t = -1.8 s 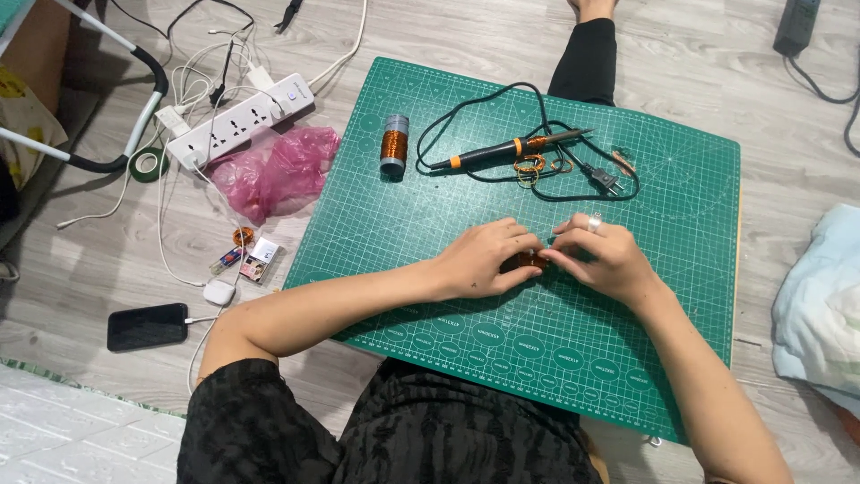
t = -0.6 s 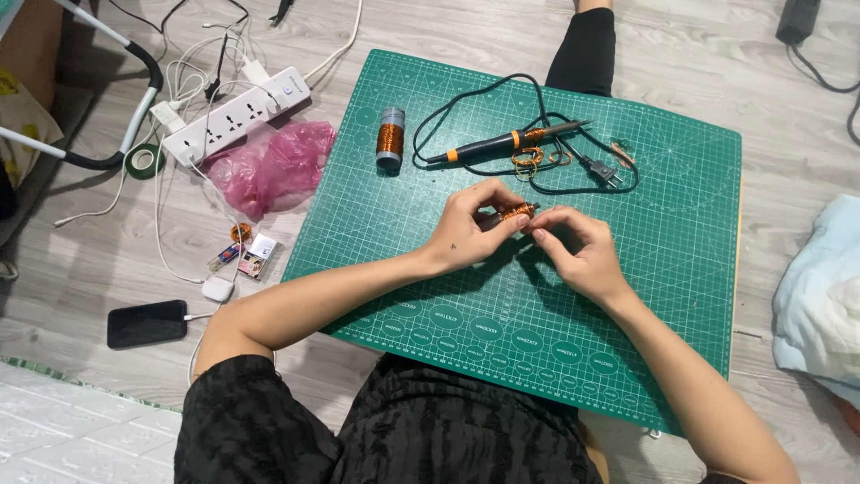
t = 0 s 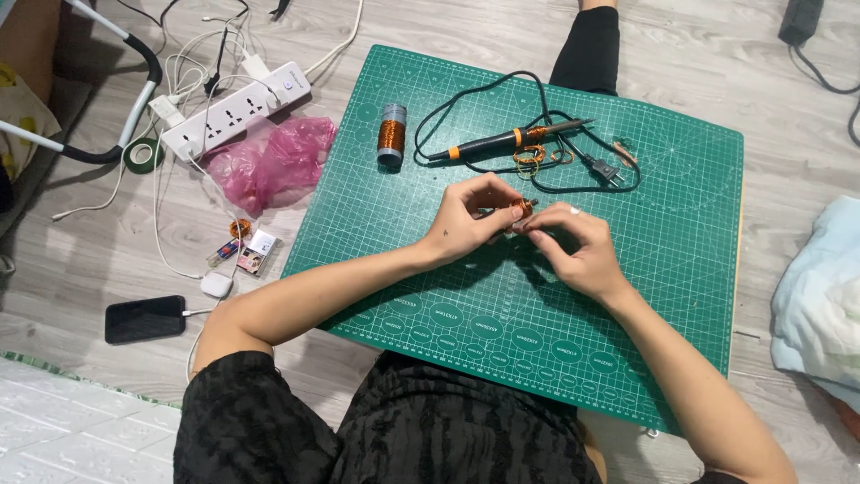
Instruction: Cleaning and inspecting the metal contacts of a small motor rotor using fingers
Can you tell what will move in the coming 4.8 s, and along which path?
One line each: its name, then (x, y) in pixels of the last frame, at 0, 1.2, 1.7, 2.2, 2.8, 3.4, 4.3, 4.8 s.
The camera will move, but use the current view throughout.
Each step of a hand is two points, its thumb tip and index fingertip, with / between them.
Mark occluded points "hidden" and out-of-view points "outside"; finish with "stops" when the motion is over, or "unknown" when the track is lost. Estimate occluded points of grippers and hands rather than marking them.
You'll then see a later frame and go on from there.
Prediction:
copper-wound motor rotor: (500, 216) (497, 239) (502, 238) (504, 234) (503, 219) (506, 225) (499, 250) (502, 246)
left hand: (518, 210)/(521, 196) (534, 244)/(535, 223) (530, 243)/(535, 229) (529, 238)/(530, 221) (530, 223)/(536, 203) (521, 209)/(530, 203) (530, 261)/(541, 252) (522, 241)/(522, 237)
right hand: (530, 232)/(527, 230) (552, 216)/(549, 225) (548, 218)/(547, 227) (548, 219)/(546, 220) (539, 224)/(535, 215) (538, 219)/(538, 215) (537, 243)/(537, 251) (540, 231)/(537, 238)

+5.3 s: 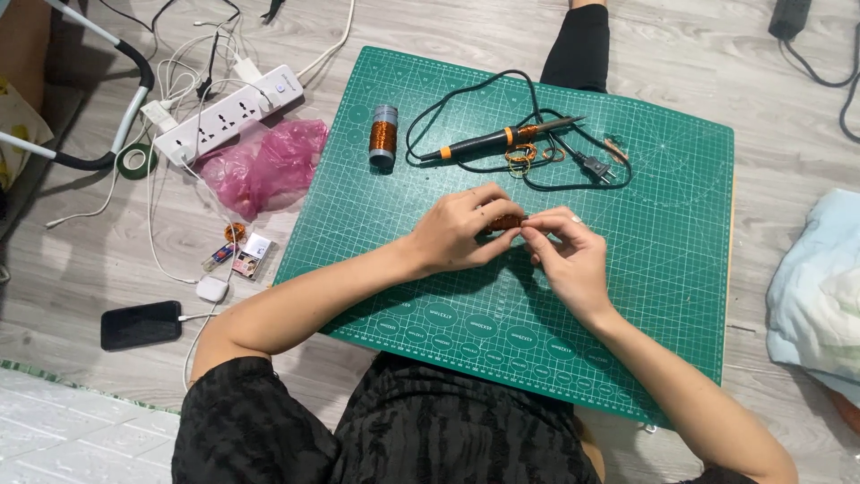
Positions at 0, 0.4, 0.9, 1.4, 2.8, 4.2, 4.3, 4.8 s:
copper-wound motor rotor: (494, 225) (497, 223) (487, 238) (503, 234) (500, 241) (504, 240) (504, 240) (488, 236)
left hand: (515, 228)/(521, 214) (519, 223)/(530, 210) (509, 208)/(523, 206) (519, 220)/(533, 214) (519, 243)/(526, 233) (522, 238)/(527, 228) stops
right hand: (525, 229)/(524, 225) (530, 228)/(530, 223) (523, 233)/(522, 238) (545, 220)/(543, 231) (536, 220)/(541, 224) (529, 231)/(532, 231) (529, 232)/(530, 231) (531, 238)/(524, 237)

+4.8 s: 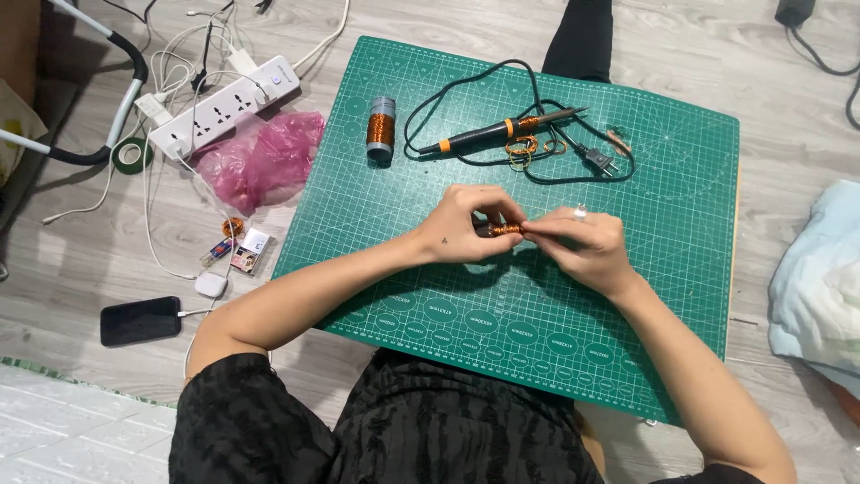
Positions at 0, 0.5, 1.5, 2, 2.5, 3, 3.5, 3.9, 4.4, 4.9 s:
copper-wound motor rotor: (488, 230) (496, 224) (493, 222) (493, 225) (492, 226) (491, 234) (490, 233) (505, 236) (486, 228) (492, 228)
left hand: (518, 234)/(525, 219) (517, 230)/(519, 211) (516, 230)/(519, 213) (515, 233)/(519, 218) (517, 234)/(520, 220) (519, 245)/(522, 232) (521, 241)/(522, 228) (519, 231)/(513, 224) (511, 239)/(522, 227) (489, 240)/(497, 210)
right hand: (532, 231)/(525, 230) (531, 224)/(527, 222) (532, 226)/(525, 220) (533, 232)/(526, 227) (530, 236)/(527, 228) (530, 242)/(530, 237) (534, 236)/(530, 232) (554, 217)/(532, 206) stops

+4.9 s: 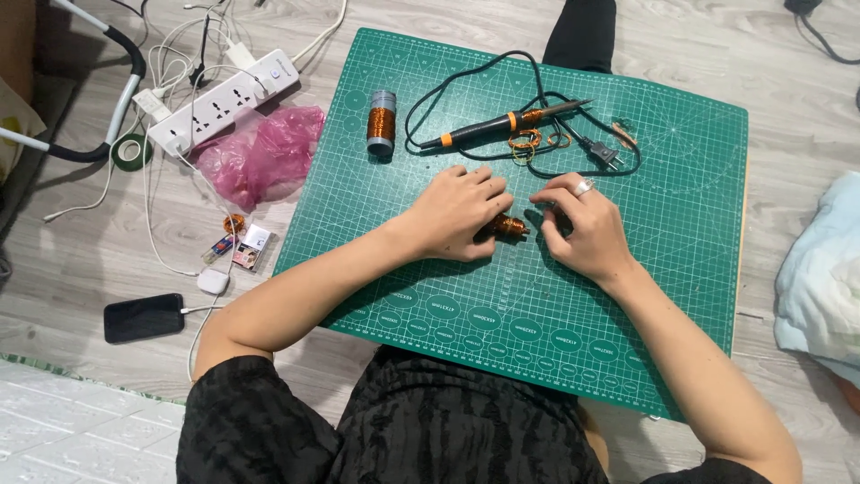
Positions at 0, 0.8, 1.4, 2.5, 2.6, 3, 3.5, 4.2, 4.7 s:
copper-wound motor rotor: (492, 223) (506, 212) (527, 194) (544, 181) (538, 185) (516, 196) (521, 205) (512, 214) (510, 219)
left hand: (489, 235)/(497, 205) (492, 202)/(503, 181) (481, 197)/(509, 170) (514, 208)/(513, 195) (520, 201)/(517, 184) (525, 197)/(518, 183) (527, 198)/(517, 191) (522, 202)/(520, 191) (531, 223)/(510, 204)
right hand: (550, 210)/(538, 201) (546, 202)/(533, 197) (562, 192)/(548, 185) (539, 201)/(550, 169) (532, 205)/(545, 173) (513, 223)/(527, 190) (542, 204)/(550, 189) (542, 214)/(539, 188) (549, 212)/(545, 204)

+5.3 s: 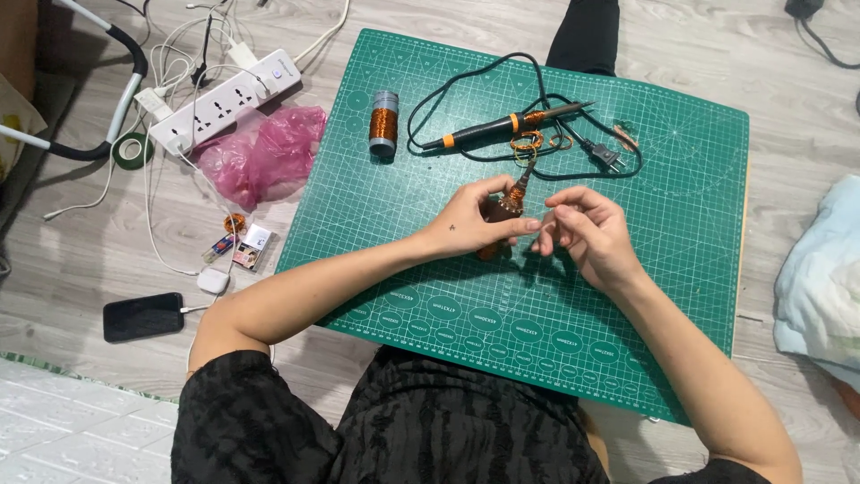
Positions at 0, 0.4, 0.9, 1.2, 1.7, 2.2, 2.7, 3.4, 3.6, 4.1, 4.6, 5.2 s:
copper-wound motor rotor: (505, 215) (513, 218) (510, 190) (510, 191) (489, 170) (494, 178) (486, 169) stops
left hand: (536, 226)/(518, 214) (508, 227)/(531, 204) (520, 197)/(515, 165) (521, 202)/(507, 169) (505, 165)/(482, 156) (512, 178)/(495, 158) (496, 161)/(481, 153) (486, 153)/(474, 150) (487, 154)/(475, 149) (491, 159)/(476, 149) (492, 162)/(476, 154) (487, 150)/(477, 153)
right hand: (560, 209)/(549, 200) (570, 198)/(559, 189) (542, 214)/(546, 197) (532, 219)/(536, 209) (529, 230)/(532, 223) (587, 180)/(591, 178) (543, 217)/(545, 212) (526, 229)/(533, 201) (530, 228)/(533, 215) (523, 229)/(519, 222) (503, 241)/(497, 236) (557, 212)/(559, 209)

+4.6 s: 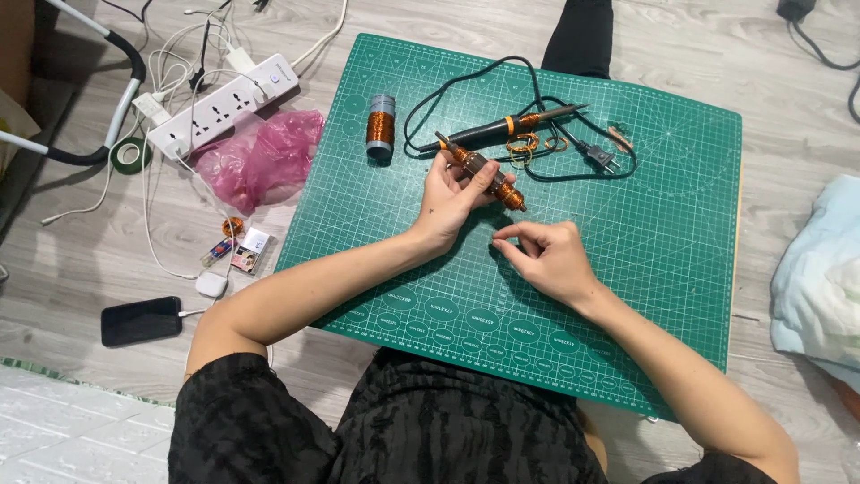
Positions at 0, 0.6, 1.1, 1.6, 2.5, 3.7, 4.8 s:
copper-wound motor rotor: (481, 172) (482, 170) (486, 173) (481, 170) (479, 166) (496, 182) (505, 189)
left hand: (491, 165)/(475, 157) (486, 153)/(476, 156) (499, 168)/(480, 157) (497, 158)/(475, 152) (475, 146)/(473, 152) (496, 170)/(498, 158) (516, 187)/(511, 162)
right hand: (502, 244)/(496, 238) (555, 214)/(557, 211) (577, 195)/(576, 199) (525, 238)/(523, 240) (545, 229)/(509, 240) (529, 232)/(516, 225) (572, 212)/(552, 214)

